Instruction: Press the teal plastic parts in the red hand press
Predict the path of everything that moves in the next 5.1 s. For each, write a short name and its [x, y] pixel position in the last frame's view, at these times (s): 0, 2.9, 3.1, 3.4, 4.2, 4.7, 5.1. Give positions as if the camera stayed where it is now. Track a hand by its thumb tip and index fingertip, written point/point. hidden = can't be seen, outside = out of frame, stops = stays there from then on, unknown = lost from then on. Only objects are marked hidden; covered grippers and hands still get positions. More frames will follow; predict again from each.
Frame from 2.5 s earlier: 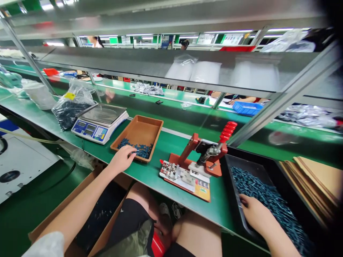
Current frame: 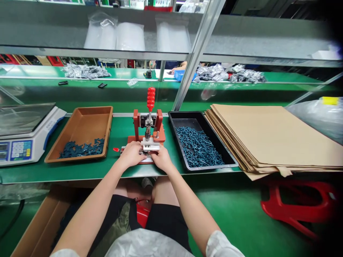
flat teal plastic part: hidden hidden hidden hidden hidden [96, 138] [114, 140]
teal plastic pin: hidden hidden hidden hidden hidden [171, 155] [163, 153]
left hand: [146, 156]/[146, 152] [119, 142]/[125, 142] [125, 159]/[114, 152] [129, 185]/[135, 185] [102, 141]/[100, 141] [98, 139]/[98, 137] [113, 139]/[113, 138]

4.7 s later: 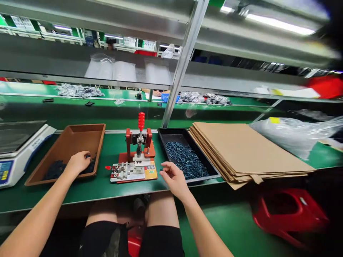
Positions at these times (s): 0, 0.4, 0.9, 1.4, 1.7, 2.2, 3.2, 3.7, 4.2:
flat teal plastic part: [87, 156] [107, 156] [118, 161] [128, 165] [134, 168] [134, 169] hidden hidden hidden
teal plastic pin: [162, 169] [155, 168] [153, 168] [149, 168] hidden hidden hidden hidden hidden
left hand: [90, 156]/[90, 154] [106, 156]/[106, 154] [134, 166]/[136, 166] [136, 167]/[136, 166] [137, 173]/[136, 169] [137, 173]/[137, 170] [130, 153]/[126, 144] [161, 146]/[158, 136] [147, 124]/[144, 110]
right hand: [162, 171]/[160, 166] [158, 169]/[155, 169] [157, 169]/[154, 167] [153, 169]/[151, 169] [144, 167]/[140, 165] stops

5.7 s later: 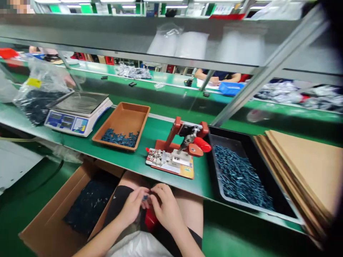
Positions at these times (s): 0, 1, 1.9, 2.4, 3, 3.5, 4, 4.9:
red ribbed press lever: [202, 145] [204, 107] [208, 108] stops
flat teal plastic part: hidden hidden hidden [131, 127] [165, 151] [167, 154] [168, 156] [169, 159]
teal plastic pin: hidden hidden hidden [233, 171] [188, 164] [191, 165] hidden hidden
left hand: [142, 188]/[147, 190] [104, 188]/[103, 189] [132, 133]/[131, 131] [132, 127]/[131, 125] [164, 150]/[165, 150] [171, 156]/[171, 157] [171, 163]/[173, 158] [172, 162]/[173, 159]
right hand: [157, 194]/[153, 191] [212, 112]/[214, 99] [229, 174]/[225, 171] [234, 172]/[235, 169] [194, 169]/[189, 167] [193, 168]/[190, 168] [179, 160]/[176, 154] [179, 161]/[175, 157]

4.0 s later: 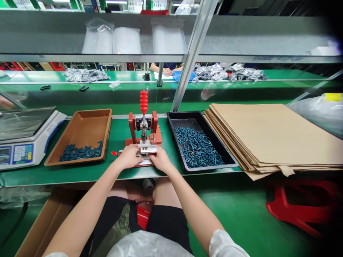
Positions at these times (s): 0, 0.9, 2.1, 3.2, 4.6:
red ribbed press lever: [144, 101] [144, 101] [144, 101] [146, 129] [143, 103]
left hand: [142, 159]/[144, 153] [143, 158]/[144, 154] [137, 145]/[133, 134] [161, 135]/[165, 129] [120, 168]/[109, 159]
right hand: [148, 153]/[144, 149] [149, 154]/[145, 152] [151, 153]/[148, 149] [150, 153]/[145, 148] [152, 156]/[151, 155]

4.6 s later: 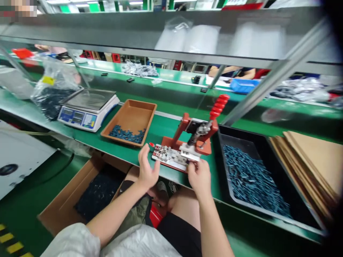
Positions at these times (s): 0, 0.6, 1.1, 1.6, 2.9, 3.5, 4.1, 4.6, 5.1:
flat teal plastic part: hidden hidden hidden [122, 130] [176, 155] [173, 154] hidden hidden hidden
teal plastic pin: hidden hidden hidden [241, 176] [193, 160] hidden hidden hidden hidden
left hand: [157, 161]/[149, 148] [107, 179]/[108, 179] [128, 132]/[127, 133] [128, 128]/[123, 128] [178, 156]/[178, 154] [177, 160]/[178, 155] [176, 141]/[174, 131] [195, 118]/[191, 104] [224, 148]/[233, 141]

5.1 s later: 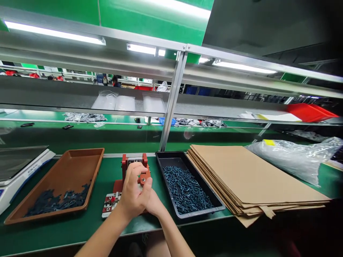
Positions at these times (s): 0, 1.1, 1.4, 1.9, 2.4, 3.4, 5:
red ribbed press lever: hidden [139, 171] [139, 171] [139, 169] [138, 144] [136, 148] [136, 148]
left hand: [147, 179]/[147, 172] [144, 172]/[147, 170] [145, 172]/[148, 169] [145, 167]/[148, 164] [135, 146]/[153, 145] [105, 187]/[113, 186] [78, 188]/[65, 194]
right hand: [139, 195]/[134, 191] [139, 198]/[134, 193] [140, 199]/[136, 193] [142, 198]/[138, 193] [143, 198]/[138, 191] [137, 197]/[133, 191] [176, 190]/[174, 185]

